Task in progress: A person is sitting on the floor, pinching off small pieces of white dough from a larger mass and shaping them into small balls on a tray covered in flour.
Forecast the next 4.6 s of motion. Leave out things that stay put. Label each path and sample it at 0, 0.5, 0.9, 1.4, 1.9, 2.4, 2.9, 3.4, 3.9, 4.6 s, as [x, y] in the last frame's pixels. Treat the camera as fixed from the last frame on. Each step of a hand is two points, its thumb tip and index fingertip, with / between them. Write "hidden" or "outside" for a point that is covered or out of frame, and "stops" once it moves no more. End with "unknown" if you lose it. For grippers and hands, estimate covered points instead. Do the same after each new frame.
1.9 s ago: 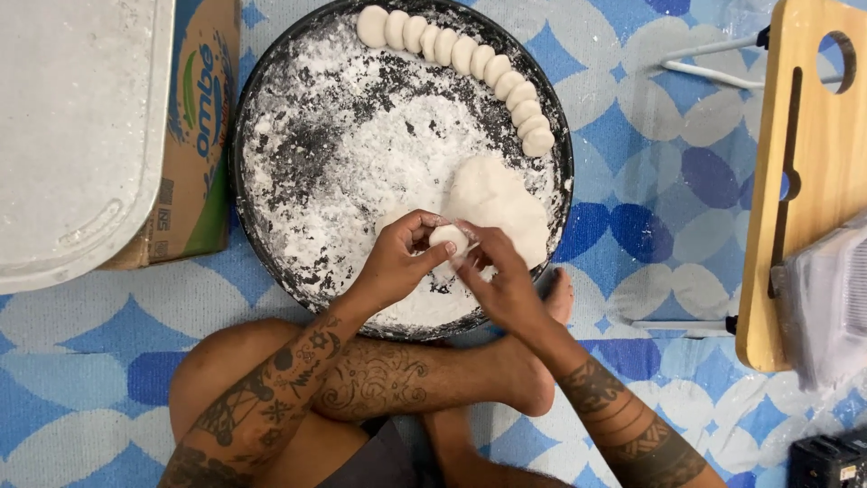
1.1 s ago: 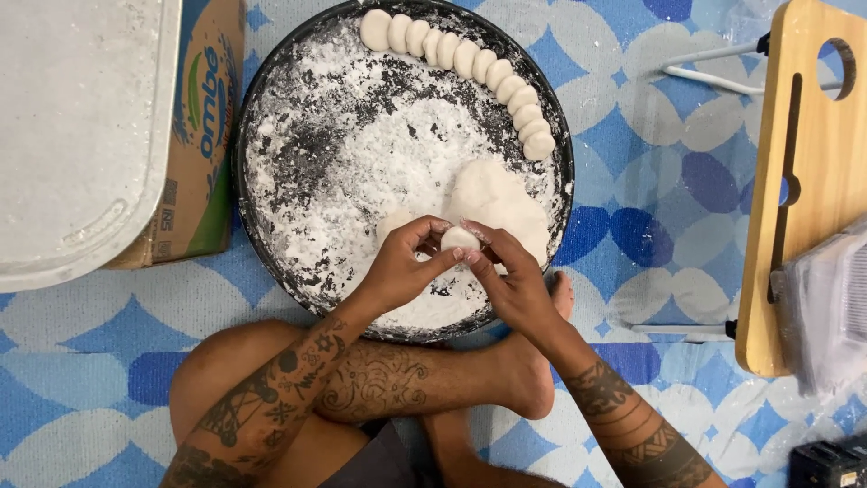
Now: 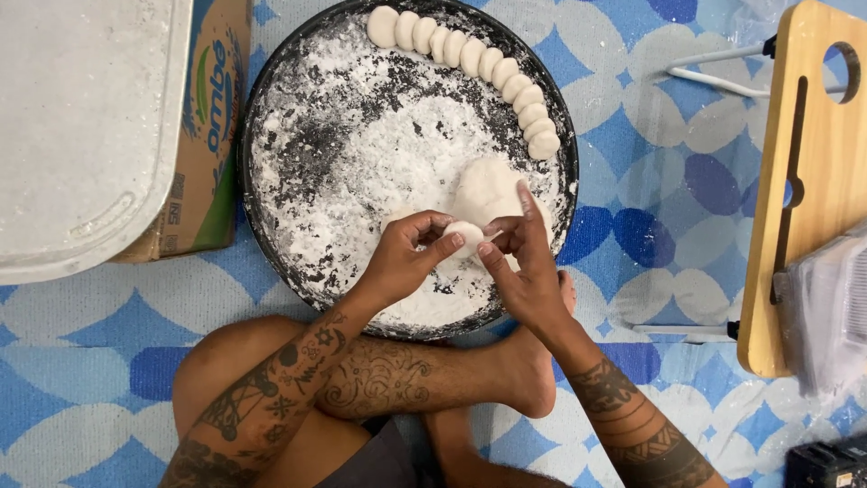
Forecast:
left hand: [463, 237]/[464, 233] [469, 245]/[467, 235] [465, 250]/[464, 236] [467, 242]/[466, 246] [468, 245]/[469, 234] [466, 243]/[463, 239] [468, 251]/[460, 247] [473, 261]/[464, 251] [465, 246]/[461, 240] [475, 255]/[476, 241]
right hand: [488, 245]/[525, 185] [480, 254]/[479, 210] [461, 269]/[460, 230] [452, 274]/[456, 229] [481, 254]/[504, 192] [479, 253]/[511, 189] [476, 254]/[475, 216] [476, 251]/[464, 230] [469, 258]/[465, 225] [483, 255]/[492, 204]

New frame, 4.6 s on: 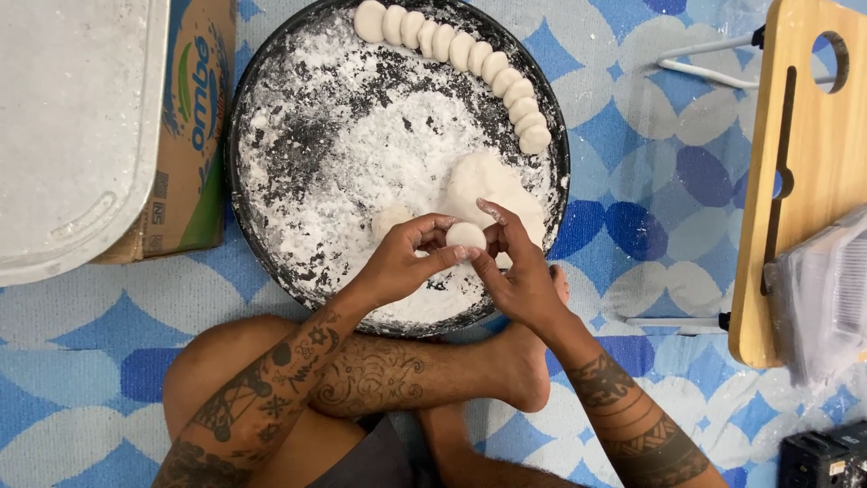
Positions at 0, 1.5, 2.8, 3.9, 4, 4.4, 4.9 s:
small white dough disc: [466, 239] [543, 209] [534, 168] [535, 159] stops
small white dough lump: [392, 221] hidden [399, 216] [468, 272] [473, 272] [465, 266] [469, 252]
left hand: [467, 251]/[469, 237] [446, 242]/[445, 211] [405, 239]/[396, 200] [459, 289]/[460, 248] [463, 290]/[462, 247] [466, 285]/[464, 250] [468, 277]/[475, 230]
right hand: [476, 251]/[484, 200] [544, 216]/[542, 206] [548, 171]/[556, 164] [461, 302]/[466, 243] [464, 302]/[474, 244] [465, 284]/[475, 269] [462, 253]/[468, 266]

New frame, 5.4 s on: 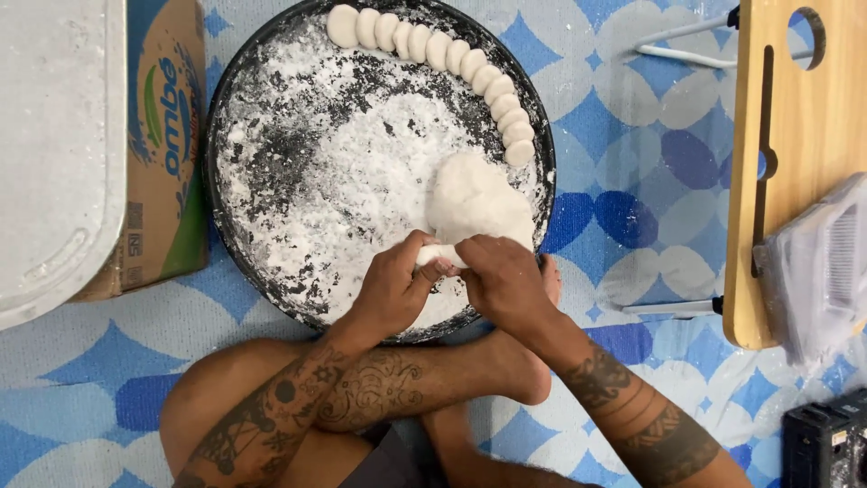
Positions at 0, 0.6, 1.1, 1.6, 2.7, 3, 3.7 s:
small white dough lump: [439, 256] [434, 256] [427, 257] [423, 250] [354, 209] [385, 216] [409, 227]
small white dough scrap: hidden hidden hidden hidden [527, 268] [507, 260] [439, 233]
left hand: [447, 260]/[446, 250] [433, 244]/[435, 269] [441, 251]/[436, 269] [435, 250]/[426, 241] [365, 200]/[356, 202] [400, 212]/[385, 214] [424, 220]/[414, 221]
right hand: [457, 262]/[463, 266] [432, 283]/[439, 229] [437, 268]/[445, 252] [437, 266]/[449, 268] [521, 268]/[513, 269] [509, 270]/[496, 248] [436, 251]/[426, 234]

